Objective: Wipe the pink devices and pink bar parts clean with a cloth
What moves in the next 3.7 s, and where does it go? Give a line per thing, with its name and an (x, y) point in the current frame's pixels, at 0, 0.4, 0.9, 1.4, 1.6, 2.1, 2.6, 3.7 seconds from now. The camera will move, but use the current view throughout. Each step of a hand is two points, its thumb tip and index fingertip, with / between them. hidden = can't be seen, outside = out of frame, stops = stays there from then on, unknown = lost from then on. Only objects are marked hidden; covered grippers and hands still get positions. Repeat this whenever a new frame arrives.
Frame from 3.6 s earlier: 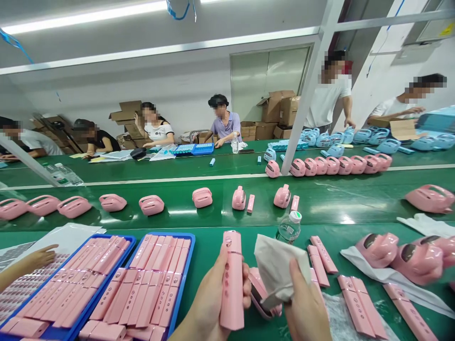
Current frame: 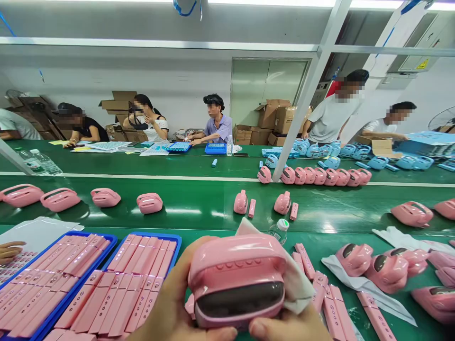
white wiping cloth: hidden (302, 275) (310, 294) (285, 263) (288, 270) (277, 259) (265, 264) (327, 228)
pink speaker with handle: (238, 282) (244, 275) (247, 292) (237, 273) (238, 285) (240, 283) (231, 286) (225, 275)
left hand: (241, 329)/(226, 246) (243, 326)/(235, 243) outside/(230, 247) (232, 290)/(231, 236) (222, 287)/(228, 249) (234, 282)/(236, 248) (233, 299)/(231, 250) (232, 295)/(217, 246)

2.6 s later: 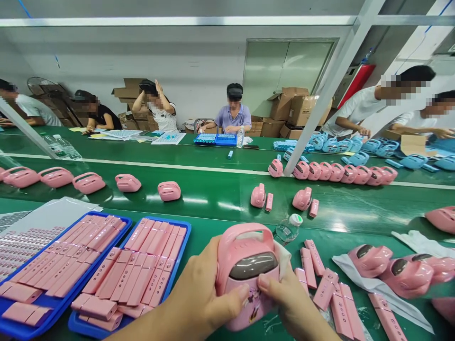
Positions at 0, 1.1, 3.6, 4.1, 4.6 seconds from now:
white wiping cloth: (282, 258) (350, 227) (332, 240) (293, 217) (266, 248)
pink speaker with handle: (247, 277) (240, 266) (226, 260) (226, 255) (225, 250)
clear plastic bottle: (287, 230) (287, 230) (373, 230) (281, 229) (285, 219)
left hand: (250, 289)/(247, 242) (248, 285)/(231, 236) (203, 279)/(198, 234) unknown
right hand: (261, 278)/(256, 233) (358, 224)/(338, 224) (341, 220)/(338, 217) (296, 217)/(295, 209) (260, 244)/(253, 225)

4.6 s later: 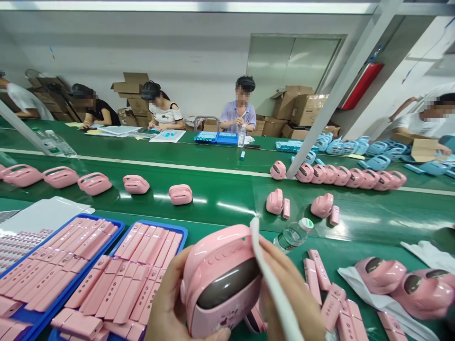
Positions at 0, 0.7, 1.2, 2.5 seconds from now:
white wiping cloth: (274, 282) (282, 280) (290, 278) (222, 285)
pink speaker with handle: (223, 282) (214, 305) (229, 323) (212, 259)
left hand: (230, 319)/(198, 254) outside/(188, 254) outside/(204, 271) unknown

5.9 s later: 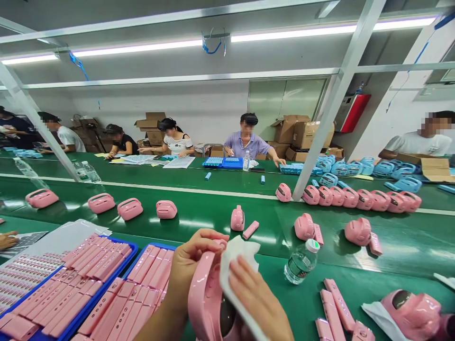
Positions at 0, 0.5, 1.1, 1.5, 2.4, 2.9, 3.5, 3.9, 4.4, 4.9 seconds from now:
white wiping cloth: (238, 275) (271, 317) outside outside outside outside outside outside outside (284, 306)
pink speaker with handle: (213, 301) outside outside outside outside outside outside (253, 334) outside outside
left hand: (227, 253)/(219, 252) (235, 294)/(223, 297) outside/(278, 312) outside/(250, 305) unknown
right hand: (238, 316)/(231, 286) outside/(252, 311) outside/(270, 331) outside/(294, 313) outside/(295, 309) unknown

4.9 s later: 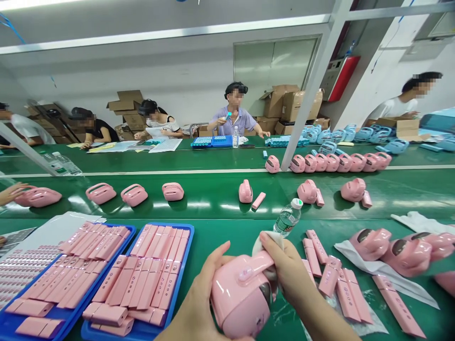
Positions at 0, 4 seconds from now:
white wiping cloth: (267, 248) (240, 217)
pink speaker with handle: (242, 296) (215, 184)
pink speaker with handle: (173, 191) (204, 210)
left hand: (255, 336)/(228, 243) (198, 199)/(198, 201)
right hand: (260, 230)/(265, 259) (244, 212)/(237, 218)

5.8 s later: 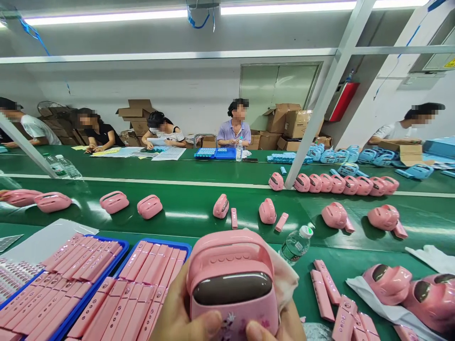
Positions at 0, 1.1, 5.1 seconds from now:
white wiping cloth: hidden (272, 263) (225, 295)
pink speaker with handle: (232, 287) (238, 307) (218, 273)
left hand: (221, 321)/(220, 250) outside/(227, 271) (221, 257)/(222, 257)

